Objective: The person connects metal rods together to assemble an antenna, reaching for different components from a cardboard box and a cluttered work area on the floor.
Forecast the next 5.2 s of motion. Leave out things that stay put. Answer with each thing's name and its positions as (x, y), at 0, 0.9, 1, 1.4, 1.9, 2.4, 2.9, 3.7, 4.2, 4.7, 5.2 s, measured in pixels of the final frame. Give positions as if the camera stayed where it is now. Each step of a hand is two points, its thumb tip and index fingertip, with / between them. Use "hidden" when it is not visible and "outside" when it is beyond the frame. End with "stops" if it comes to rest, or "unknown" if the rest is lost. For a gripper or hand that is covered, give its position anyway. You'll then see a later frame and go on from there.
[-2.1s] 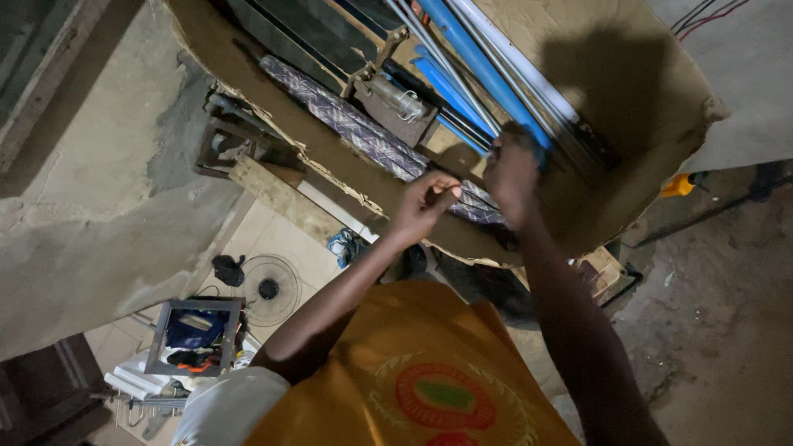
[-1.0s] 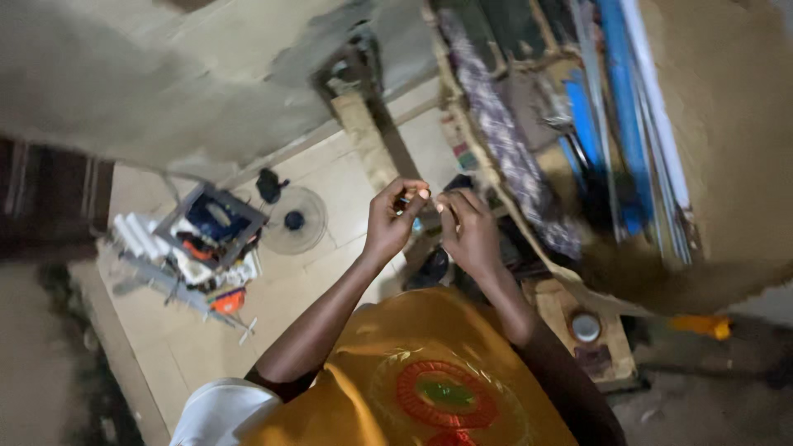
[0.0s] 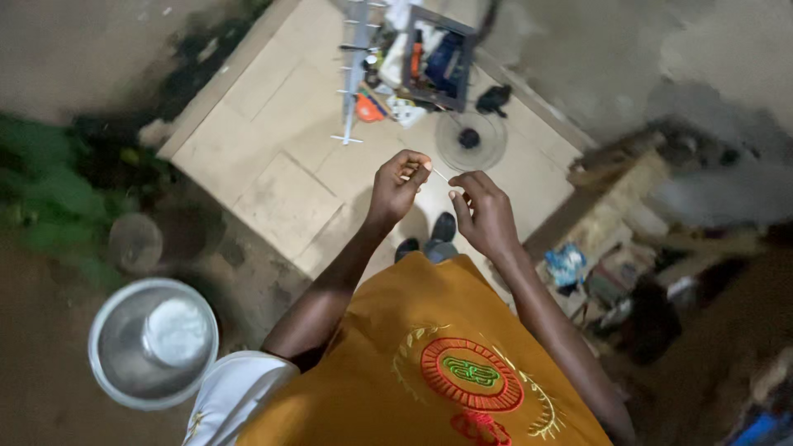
thin silver metal rod: hidden hidden hidden hidden hidden hidden hidden outside outside outside (352, 29)
left hand: (428, 167)/(428, 166) (305, 98)/(303, 94) (281, 99)/(281, 96) (164, 90)/(167, 87) (120, 57)/(125, 56) outside outside outside (270, 8)/(274, 8) (303, 35)/(305, 33) (314, 43)/(316, 41)
right hand: (453, 194)/(451, 184) (326, 103)/(319, 95) (299, 100)/(293, 93) (183, 98)/(179, 91) (144, 57)/(140, 50) outside outside outside (288, 44)/(289, 43) (322, 80)/(321, 81) (350, 80)/(356, 83)

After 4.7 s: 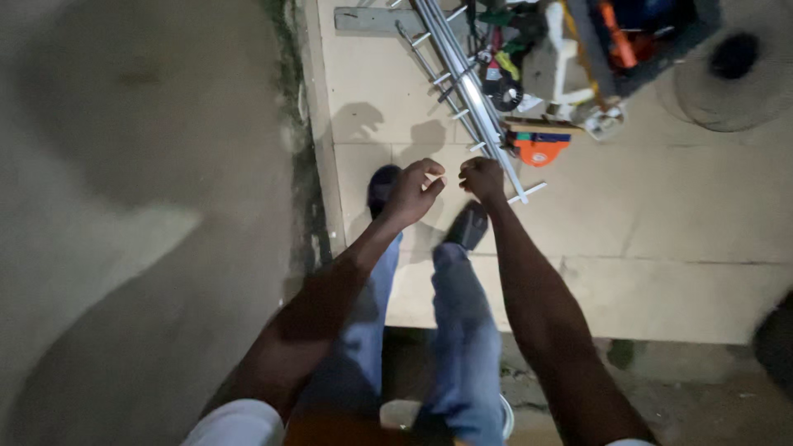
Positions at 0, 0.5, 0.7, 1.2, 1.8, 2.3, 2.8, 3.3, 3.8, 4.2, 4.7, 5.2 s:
thin silver metal rod: (461, 72) (461, 68) (462, 73) (459, 69) (475, 105) (507, 161) (563, 301) hidden outside outside outside outside
left hand: (445, 180)/(442, 170) (435, 147)/(433, 139) (440, 148)/(436, 141) (445, 155)/(441, 147) (460, 205)/(458, 194) (480, 252)/(476, 244) (517, 295)/(518, 280) (581, 396)/(570, 366) outside outside outside outside
right hand: (466, 170)/(462, 170) (466, 108)/(478, 106) (477, 110)/(483, 107) (474, 135)/(476, 125) (489, 165)/(493, 169) (517, 211)/(524, 218) (565, 287)/(570, 283) outside outside outside outside outside

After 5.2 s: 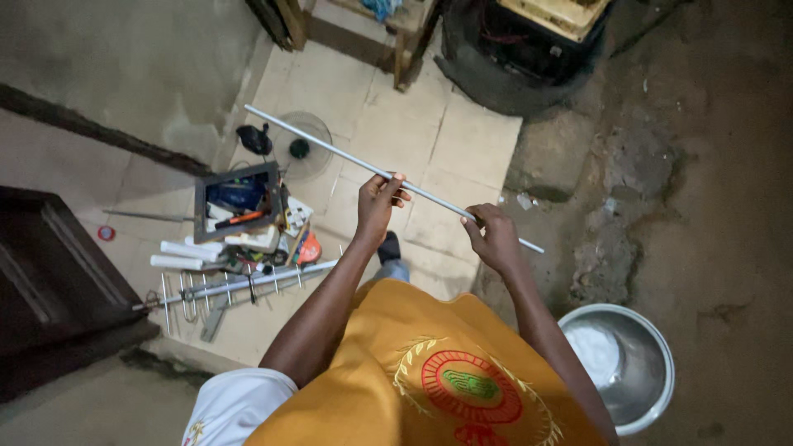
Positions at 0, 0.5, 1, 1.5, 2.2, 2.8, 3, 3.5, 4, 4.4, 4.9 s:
thin silver metal rod: (394, 178) (360, 132) (365, 63) (407, 2) outside outside outside outside outside outside outside
left hand: (398, 176)/(403, 179) (372, 130)/(376, 132) (384, 59)/(385, 63) (432, 1)/(431, 7) outside outside outside outside outside outside outside
right hand: (464, 220)/(469, 214) (452, 166)/(452, 157) (465, 87)/(463, 78) (508, 29)/(508, 18) outside outside outside outside outside outside outside

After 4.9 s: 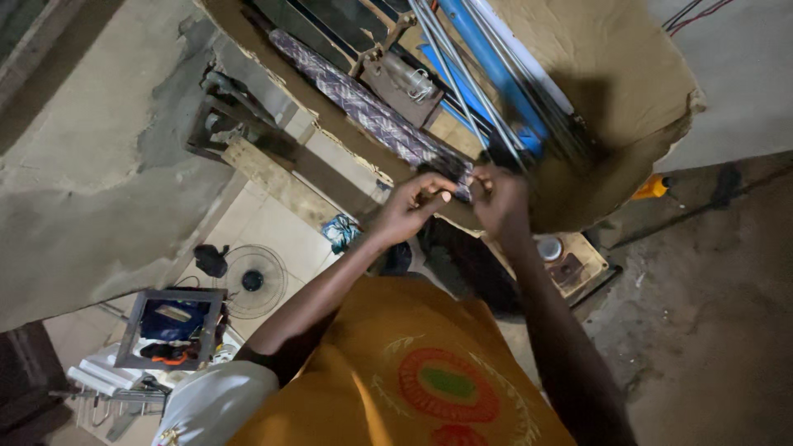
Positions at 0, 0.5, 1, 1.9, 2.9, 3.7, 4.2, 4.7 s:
left hand: (447, 199)/(453, 188) (394, 223)/(399, 215) (330, 275)/(335, 267) (324, 362)/(322, 352) outside outside outside outside
right hand: (473, 182)/(473, 173) (414, 227)/(415, 218) (337, 295)/(338, 286) (333, 363)/(328, 357) outside outside outside outside

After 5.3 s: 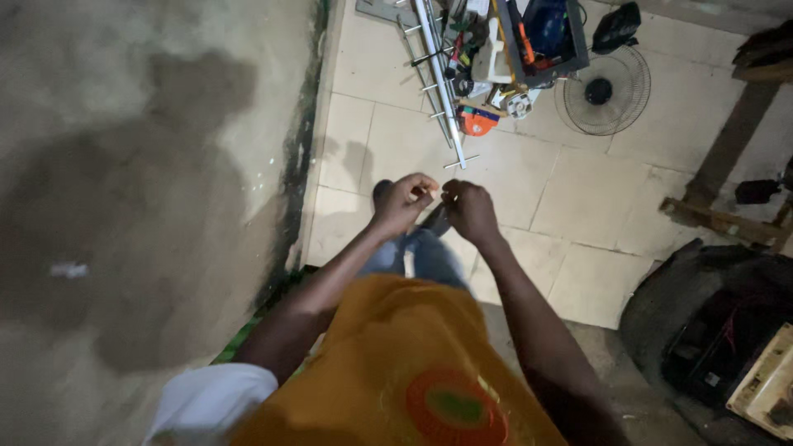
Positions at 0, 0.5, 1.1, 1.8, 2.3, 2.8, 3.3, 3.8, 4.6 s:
thin silver metal rod: (428, 68) (428, 68) (431, 91) (428, 88) (421, 98) (409, 88) (436, 98) (525, 181) outside
left hand: (435, 194)/(437, 186) (444, 192)/(446, 186) (431, 155)/(431, 153) (430, 155)/(428, 154) (427, 172)/(427, 171) (424, 186)/(425, 186) (430, 207)/(430, 205) (491, 250)/(491, 241) (612, 418)/(617, 403)
right hand: (447, 197)/(445, 191) (450, 189)/(453, 188) (452, 148)/(453, 143) (443, 154)/(446, 150) (437, 186)/(445, 184) (429, 211)/(439, 216) (428, 230)/(437, 227) (472, 300)/(476, 291) (589, 411)/(594, 409)

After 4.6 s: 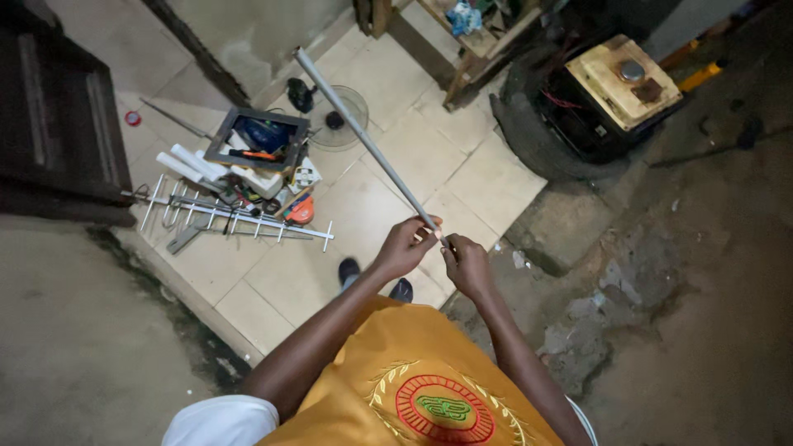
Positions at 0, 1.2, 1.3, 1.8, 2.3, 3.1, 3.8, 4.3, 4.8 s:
thin silver metal rod: (373, 150) outside outside outside outside outside outside outside outside
left hand: (437, 234)/(437, 225) (476, 46)/(476, 54) (482, 30)/(482, 39) outside outside outside outside outside outside
right hand: (443, 248)/(446, 243) (507, 95)/(510, 91) (514, 86)/(517, 83) (572, 4)/(574, 2) outside outside outside outside outside

